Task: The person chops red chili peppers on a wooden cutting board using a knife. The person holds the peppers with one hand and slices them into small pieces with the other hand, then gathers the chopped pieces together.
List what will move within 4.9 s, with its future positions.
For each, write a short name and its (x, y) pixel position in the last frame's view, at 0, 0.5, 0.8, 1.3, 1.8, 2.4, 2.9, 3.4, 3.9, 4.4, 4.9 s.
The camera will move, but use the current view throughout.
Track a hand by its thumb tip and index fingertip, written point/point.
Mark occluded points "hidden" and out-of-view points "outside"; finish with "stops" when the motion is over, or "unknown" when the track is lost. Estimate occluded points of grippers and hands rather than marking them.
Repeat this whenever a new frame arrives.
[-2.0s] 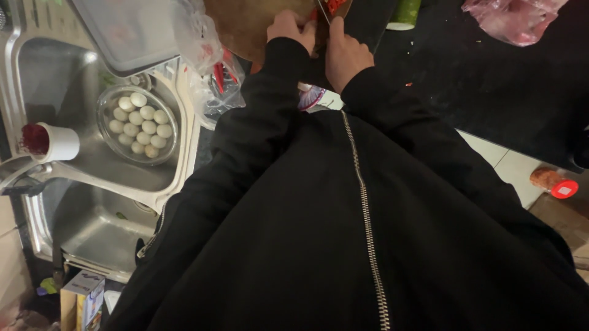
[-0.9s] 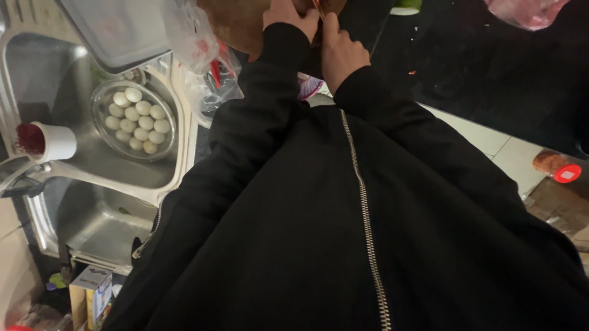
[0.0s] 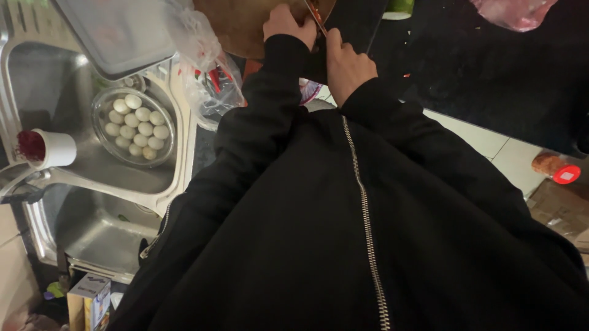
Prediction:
kitchen knife with wooden handle: (317, 19) (311, 7) (317, 2) (310, 5) outside (309, 13) (310, 6) (307, 16) (303, 5) (301, 2) (302, 8)
sliced red chili peppers: (314, 10) outside outside outside outside (309, 0) outside (306, 5) outside stops
left hand: (310, 15)/(298, 22) (307, 20)/(301, 21) (304, 4)/(296, 14) (302, 4)/(293, 11) (303, 10)/(297, 16) (300, 12)/(292, 14) (298, 12)/(290, 17) (298, 14)/(292, 17) (297, 25)/(292, 27) (286, 90)/(292, 99) (289, 64)/(280, 49)
right hand: (336, 56)/(334, 46) (329, 42)/(328, 31) (331, 40)/(330, 21) (330, 43)/(326, 31) (324, 35)/(324, 21) (329, 46)/(327, 37) (328, 43)/(326, 25) (329, 50)/(325, 36) (325, 38)/(321, 21) (305, 27)/(314, 13) (315, 42)/(327, 36)

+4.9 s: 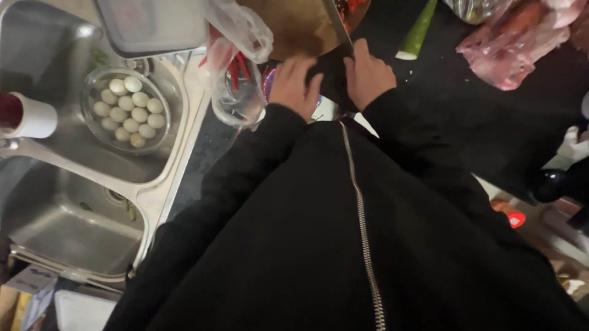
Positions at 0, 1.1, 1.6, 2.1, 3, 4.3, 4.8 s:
kitchen knife with wooden handle: (341, 28) (335, 43) (304, 61) (348, 37) (332, 47) (388, 29) outside
sliced red chili peppers: (351, 6) (347, 26) (342, 26) (356, 22) (353, 9) outside outside
left hand: (318, 75)/(312, 60) (288, 81)/(272, 53) (278, 85)/(272, 54) (285, 81)/(274, 52) (237, 59)/(232, 60) outside unknown
right hand: (347, 60)/(358, 57) (347, 66)/(358, 64) (323, 83)/(333, 79) (353, 60)/(363, 59) (343, 76)/(355, 75) (384, 39)/(383, 43) outside

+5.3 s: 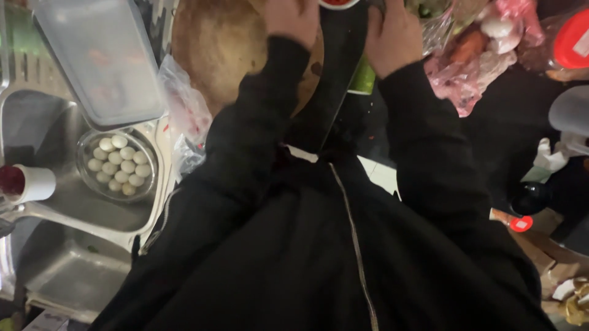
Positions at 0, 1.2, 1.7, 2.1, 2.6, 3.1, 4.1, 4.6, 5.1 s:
kitchen knife with wooden handle: (376, 6) (383, 79) (391, 104) (404, 104) (411, 105) (368, 106) (399, 111) (327, 143) (327, 143)
clear plastic bag of red chilies: (185, 115) (185, 115) (185, 115) (185, 115) (185, 115) (185, 115) (188, 142) (173, 141) (133, 204)
right hand: (376, 13)/outside (385, 71)/(388, 63) (391, 108)/(389, 106) (400, 112)/(398, 107) (405, 115)/(405, 113) (370, 116)/(372, 114) (398, 126)/(401, 121) (248, 143)/(248, 121) (146, 222)/(160, 209)

